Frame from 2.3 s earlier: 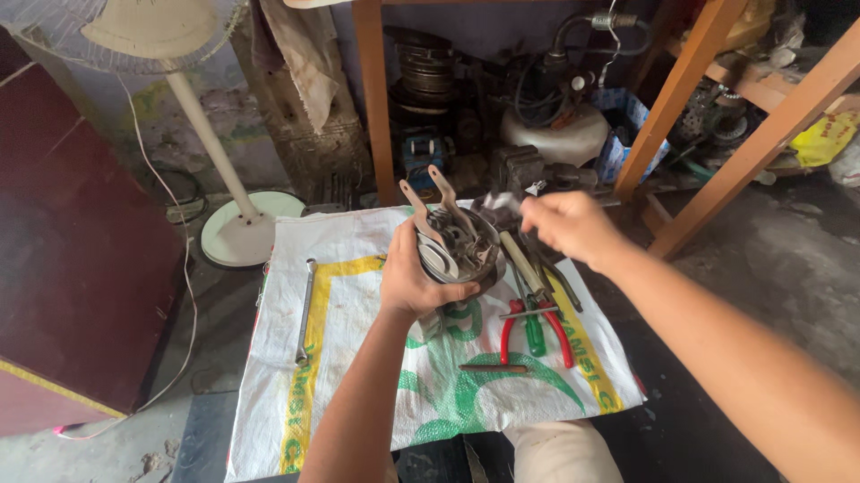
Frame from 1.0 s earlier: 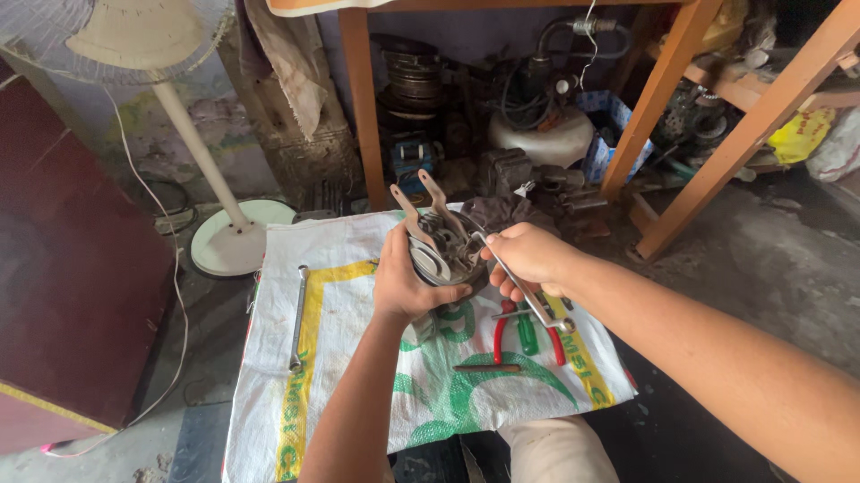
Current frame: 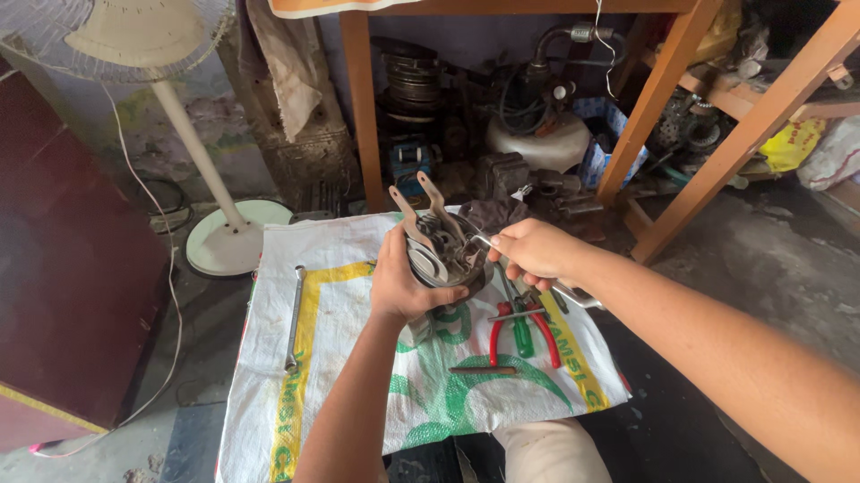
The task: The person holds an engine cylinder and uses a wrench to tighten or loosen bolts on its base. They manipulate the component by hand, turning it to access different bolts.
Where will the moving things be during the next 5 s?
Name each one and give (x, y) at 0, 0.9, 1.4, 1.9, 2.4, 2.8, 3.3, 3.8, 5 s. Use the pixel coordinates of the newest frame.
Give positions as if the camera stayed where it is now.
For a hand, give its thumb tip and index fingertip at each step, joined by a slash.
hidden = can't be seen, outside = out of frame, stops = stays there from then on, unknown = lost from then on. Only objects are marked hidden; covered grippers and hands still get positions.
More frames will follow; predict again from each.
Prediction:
silver offset ring wrench: (535, 272) (533, 244) (534, 224) (530, 218) (533, 271) (516, 288) (526, 281) (533, 280) (533, 211)
right hand: (496, 240)/(495, 262) (502, 234)/(500, 251) (500, 223)/(496, 226) (501, 217)/(500, 225) (499, 236)/(503, 261) (489, 239)/(486, 259) (487, 238)/(492, 264) (491, 240)/(499, 267) (501, 219)/(504, 225)

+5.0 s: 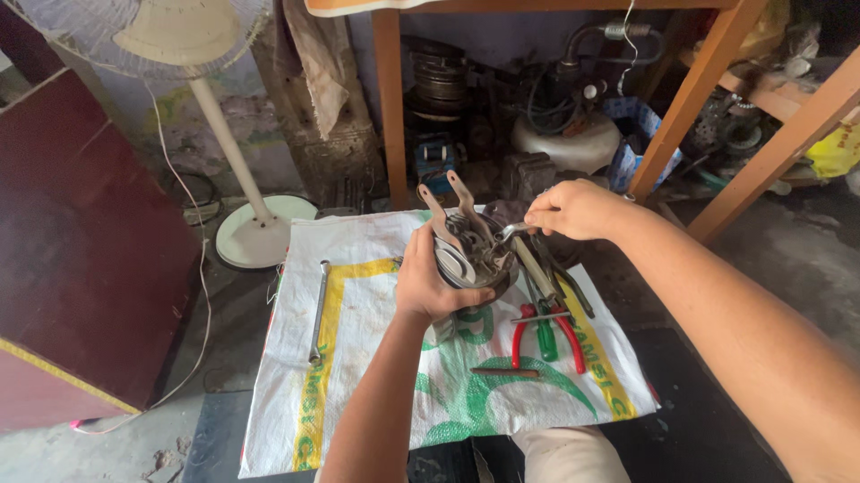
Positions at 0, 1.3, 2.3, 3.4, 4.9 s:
silver offset ring wrench: (566, 215) (546, 231) (542, 237) (542, 239) (545, 255)
right hand: (532, 221)/(534, 228) (503, 247)/(499, 233) (501, 246)/(494, 228) (506, 243)/(495, 226) (505, 243)/(506, 228)

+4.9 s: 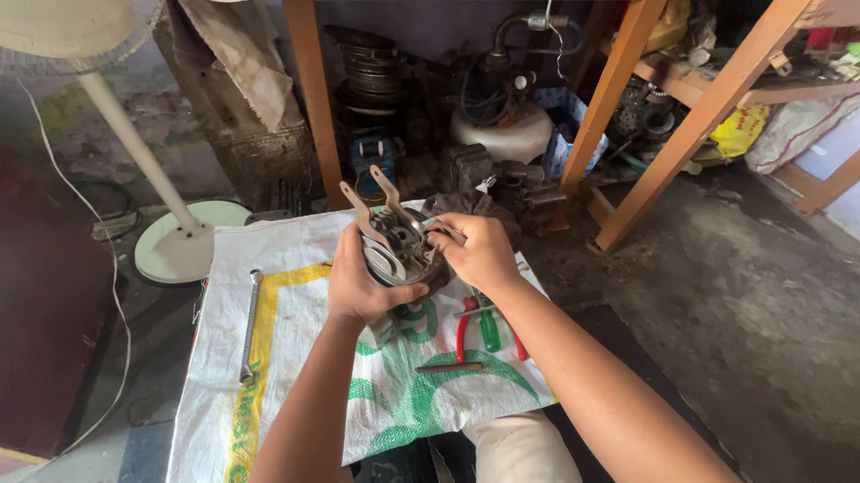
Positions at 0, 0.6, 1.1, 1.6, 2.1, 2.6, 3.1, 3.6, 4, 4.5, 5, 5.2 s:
silver offset ring wrench: (472, 246) (475, 242) (471, 243) (471, 241) (474, 245) (467, 242) (475, 242) (493, 246) (484, 282) (495, 232) (486, 210) (490, 214)
right hand: (431, 237)/(431, 222) (432, 237)/(429, 221) (433, 240)/(430, 227) (432, 238)/(428, 222) (444, 244)/(430, 223) (436, 238)/(429, 228) (435, 246)/(430, 226) (464, 230)/(458, 241) (442, 235)/(442, 245) (454, 224)/(453, 220) (457, 216)/(458, 216) (458, 218)/(463, 221)

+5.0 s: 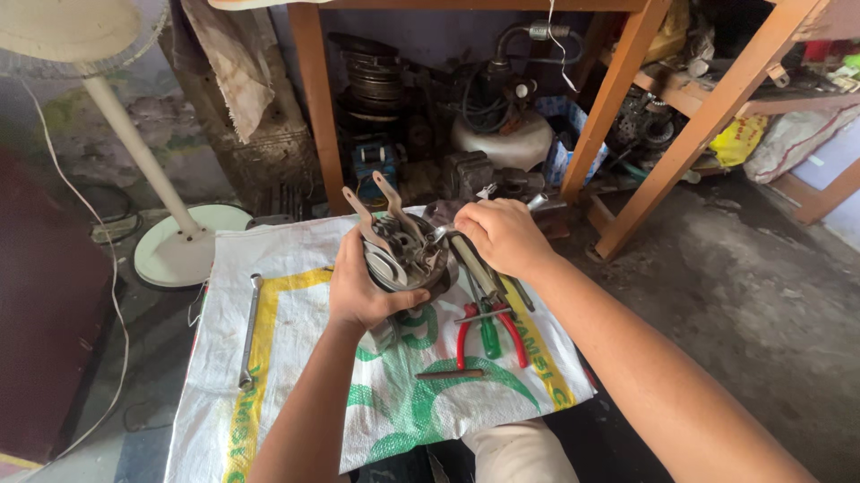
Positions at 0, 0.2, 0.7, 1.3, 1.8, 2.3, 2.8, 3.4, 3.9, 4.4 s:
silver offset ring wrench: (489, 219) (493, 223) (478, 231) (470, 227) (475, 235) (470, 240) (477, 249) (472, 240) (477, 252) (484, 269)
right hand: (461, 224)/(462, 224) (461, 226)/(465, 229) (433, 243)/(435, 231) (433, 244)/(426, 230) (433, 245)/(435, 233) (437, 243)/(430, 235) (448, 248)/(434, 231) (435, 243)/(429, 226) (447, 261)/(435, 234) (449, 241)/(448, 259)

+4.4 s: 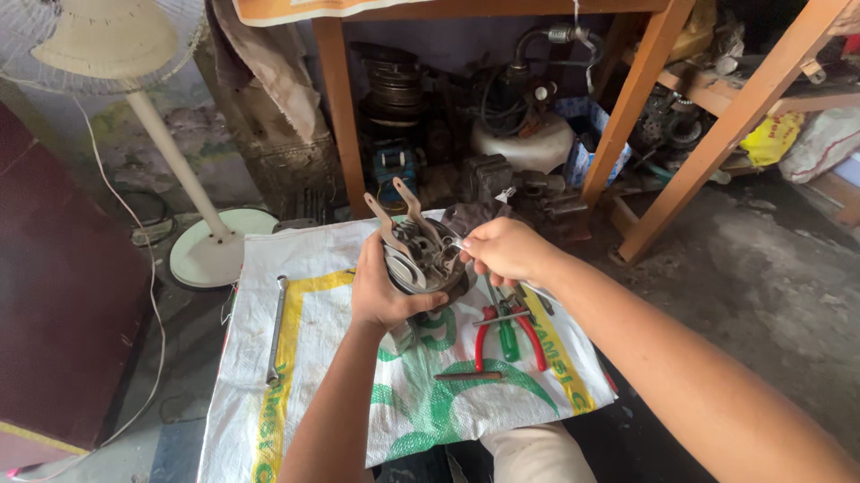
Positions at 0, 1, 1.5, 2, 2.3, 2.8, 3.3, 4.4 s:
silver offset ring wrench: (501, 271) (499, 216) (500, 243) (490, 247) (494, 248) (496, 246) (499, 250) (500, 252)
right hand: (466, 242)/(466, 261) (472, 227)/(474, 225) (455, 245)/(455, 232) (451, 248)/(446, 235) stops

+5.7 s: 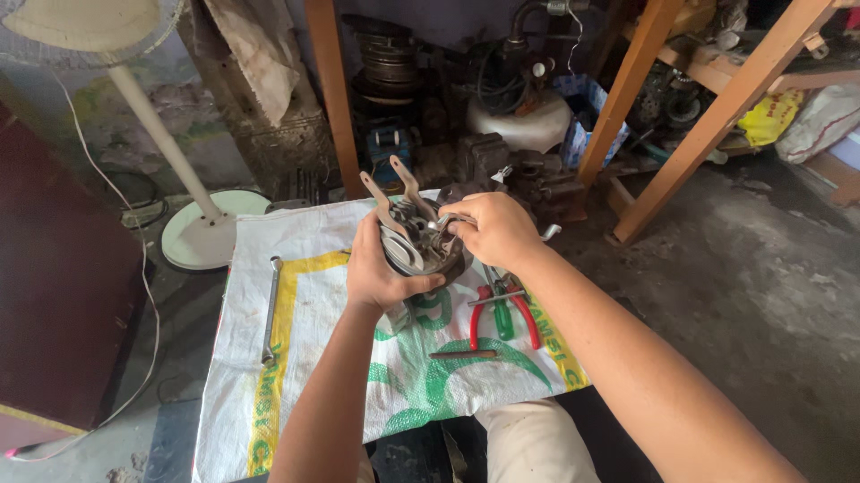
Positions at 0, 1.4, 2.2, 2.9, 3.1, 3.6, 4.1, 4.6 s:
silver offset ring wrench: (493, 227) (494, 229) (509, 222) (502, 230) (508, 208) (512, 208) (494, 222) (490, 227)
right hand: (453, 228)/(443, 210) (449, 226)/(444, 209) (469, 208)/(471, 227) (459, 218)/(466, 239) (469, 214)/(473, 213) (462, 215)/(475, 214) (444, 215)/(448, 215) (455, 225)/(445, 219)

